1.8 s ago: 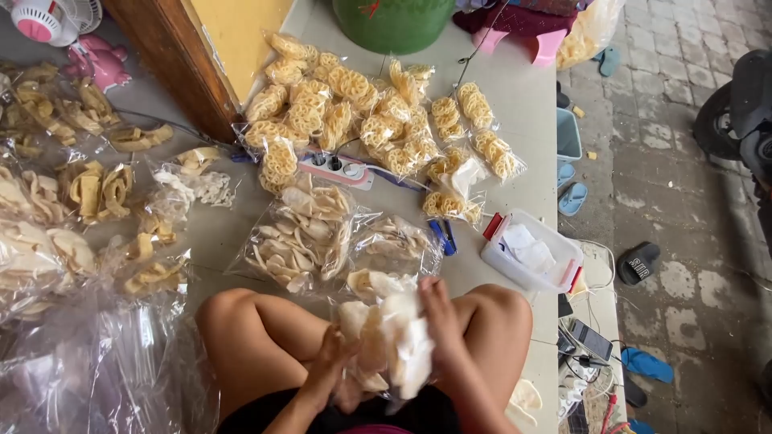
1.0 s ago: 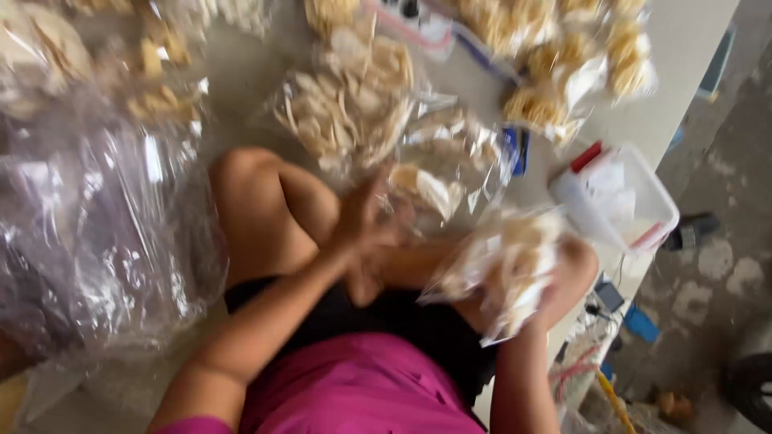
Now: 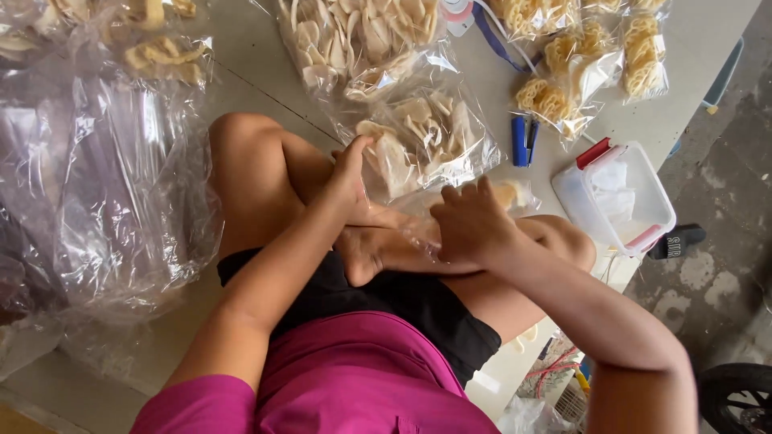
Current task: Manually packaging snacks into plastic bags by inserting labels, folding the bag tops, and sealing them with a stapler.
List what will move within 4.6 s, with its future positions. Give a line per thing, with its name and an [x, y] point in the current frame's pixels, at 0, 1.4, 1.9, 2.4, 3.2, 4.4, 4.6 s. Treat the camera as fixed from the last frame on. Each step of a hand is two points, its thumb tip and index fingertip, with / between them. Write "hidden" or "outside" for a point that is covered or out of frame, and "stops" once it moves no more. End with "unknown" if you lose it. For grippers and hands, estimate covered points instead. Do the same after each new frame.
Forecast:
bunch of white cracker packets: [473, 211] [445, 181] [432, 164] [436, 173] [459, 182] [414, 156] [393, 134]
left hand: [375, 141]/[336, 151] [374, 157]/[369, 152] [359, 143]/[359, 145] [379, 175]/[389, 157] [386, 173]/[382, 169] [388, 131]/[356, 140] [382, 118]/[356, 134]
right hand: [438, 251]/[440, 223] [469, 173]/[456, 165] [442, 160]/[437, 148] [452, 161]/[457, 149] [479, 163]/[460, 154] [407, 200]/[439, 160] [399, 169]/[409, 150]

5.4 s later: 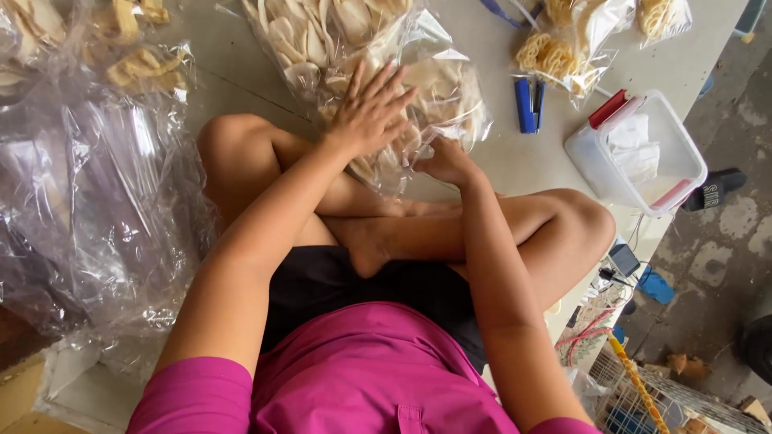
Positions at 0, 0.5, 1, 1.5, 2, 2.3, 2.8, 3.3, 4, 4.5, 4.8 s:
large clear bag of cracker packets: [374, 72] [373, 67] [368, 67] [371, 66] [367, 63] [357, 62] [358, 76] stops
small packet of white crackers: [607, 19] [607, 19] [607, 19] [607, 19] [607, 19] [607, 19] [605, 21] [598, 30] [577, 44] [584, 44] [378, 190]
left hand: [411, 120]/[418, 79] [422, 111]/[428, 69] [429, 118]/[435, 81] [435, 115]/[443, 73] [446, 118]/[455, 67] [444, 117]/[453, 81] [301, 158]/[298, 140] [311, 155]/[306, 142] [310, 157]/[307, 145] [330, 184]/[334, 157] [367, 202]/[359, 166]
right hand: [407, 160]/[425, 133] [460, 134]/[451, 132] [452, 130]/[451, 127] [461, 129]/[482, 122] [449, 122]/[459, 98] [457, 156]/[472, 133] [573, 61]/[607, 46] [582, 64]/[589, 64] [577, 76]/[584, 72] [616, 92]/[613, 97] [426, 248]/[433, 187]

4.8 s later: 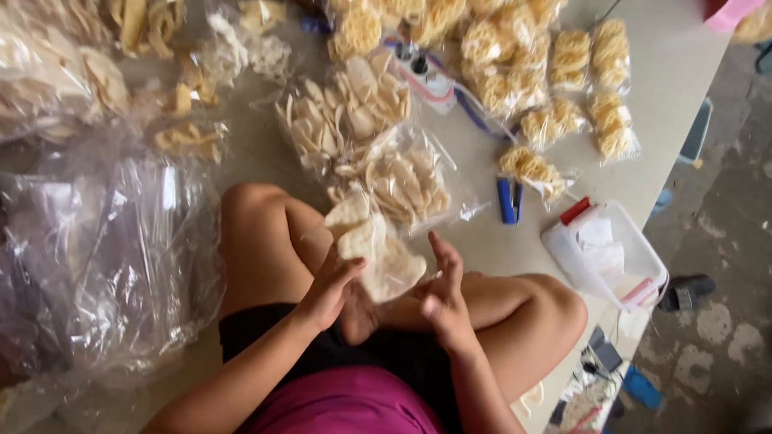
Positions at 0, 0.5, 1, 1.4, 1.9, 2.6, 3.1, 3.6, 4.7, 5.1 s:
large clear bag of cracker packets: [368, 147] [368, 147] [366, 152] [368, 150] [357, 151] [366, 151] [362, 157] [357, 156] [370, 145] [390, 148]
small packet of white crackers: [376, 251] [536, 240] [478, 204] [480, 196] [462, 208] hidden hidden hidden hidden hidden
left hand: [367, 259]/[362, 228] [444, 225]/[454, 176] [466, 197]/[470, 172] [467, 185]/[476, 158] [469, 178]/[462, 186] [490, 193]/[489, 193] [445, 162]/[451, 141] [434, 187]/[438, 160] [410, 195]/[419, 167] [413, 227]/[417, 190]
right hand: [417, 305]/[426, 251] [538, 254]/[537, 229] [476, 215]/[491, 199] [476, 209]/[494, 194] [453, 220]/[466, 200] [452, 196]/[469, 189] [440, 179]/[452, 167] [438, 186]/[448, 165] [437, 199]/[427, 200] [474, 237]/[474, 234]

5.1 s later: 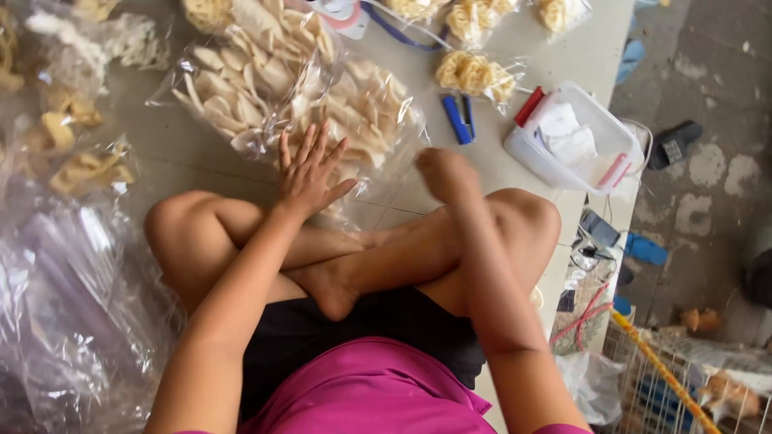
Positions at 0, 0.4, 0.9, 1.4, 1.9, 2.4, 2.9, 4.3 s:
large clear bag of cracker packets: [302, 99] [302, 99] [302, 99] [302, 99] [302, 99] [302, 99] [300, 118] [292, 134]
white printed paper label: hidden hidden hidden [571, 139] [436, 180] [461, 146] [398, 204] [320, 144]
left hand: [357, 182]/[347, 139] [362, 180]/[359, 138] [362, 180]/[358, 138] [362, 179]/[357, 139] [377, 169]/[416, 182] [391, 223]/[373, 171] [356, 170]/[354, 137] [310, 237]/[293, 176]
right hand: [428, 168]/[427, 164] [554, 122]/[547, 113] [535, 120]/[541, 122] [577, 116]/[579, 121] [465, 191]/[471, 193] [491, 150]/[487, 156] [418, 209]/[414, 205] [423, 188]/[440, 153]

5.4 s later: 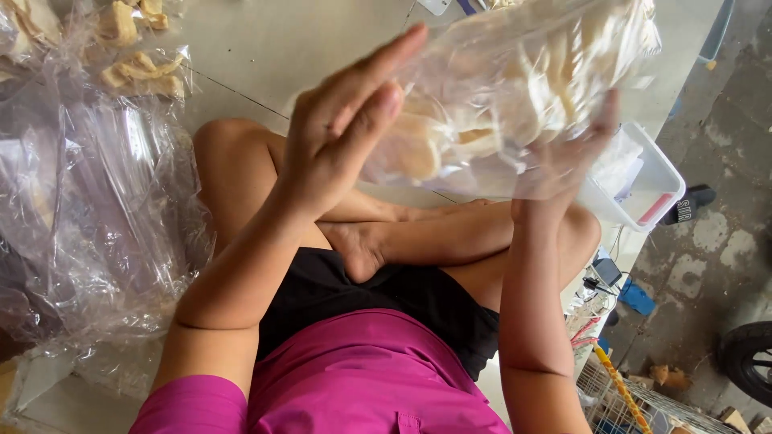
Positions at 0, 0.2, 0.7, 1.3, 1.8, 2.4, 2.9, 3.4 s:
large clear bag of cracker packets: [507, 96] [490, 77] [447, 75] [440, 113] [452, 112] [473, 141] [460, 172] [458, 172]
white printed paper label: hidden hidden [401, 58] [403, 171] hidden hidden hidden hidden
left hand: [390, 92]/[415, 41] [392, 121]/[406, 123] [422, 193]/[417, 121] [349, 133]/outside [353, 142]/[325, 25] [402, 131]/[402, 126] [418, 155]/[414, 146] [426, 152]/[421, 146]
right hand: [538, 131]/[602, 105] [552, 113]/[581, 93] [414, 163]/[500, 139] [543, 206]/[608, 113] [645, 170]/[660, 168] [567, 157]/[565, 125] [421, 161]/[417, 153] [446, 124]/[431, 138]

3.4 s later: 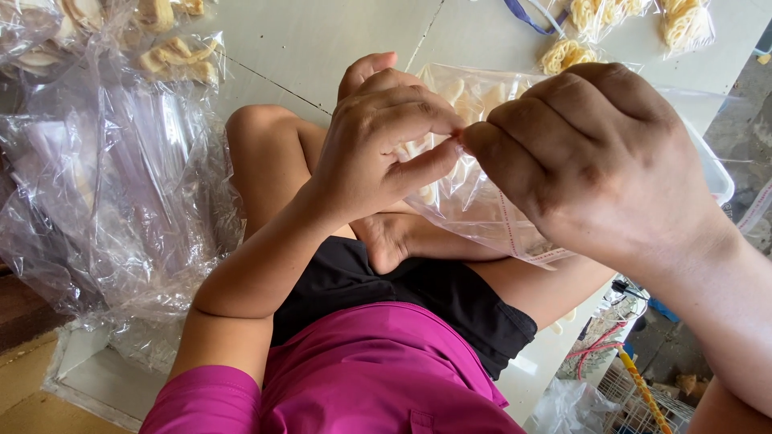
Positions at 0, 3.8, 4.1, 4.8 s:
large clear bag of cracker packets: [495, 163] [513, 135] [480, 123] [490, 113]
thin adhesive backing strip: hidden hidden [765, 238] outside
left hand: [464, 140]/[459, 134] [360, 156]/[376, 152] [332, 170]/[291, 38] [310, 88]/[326, 45]

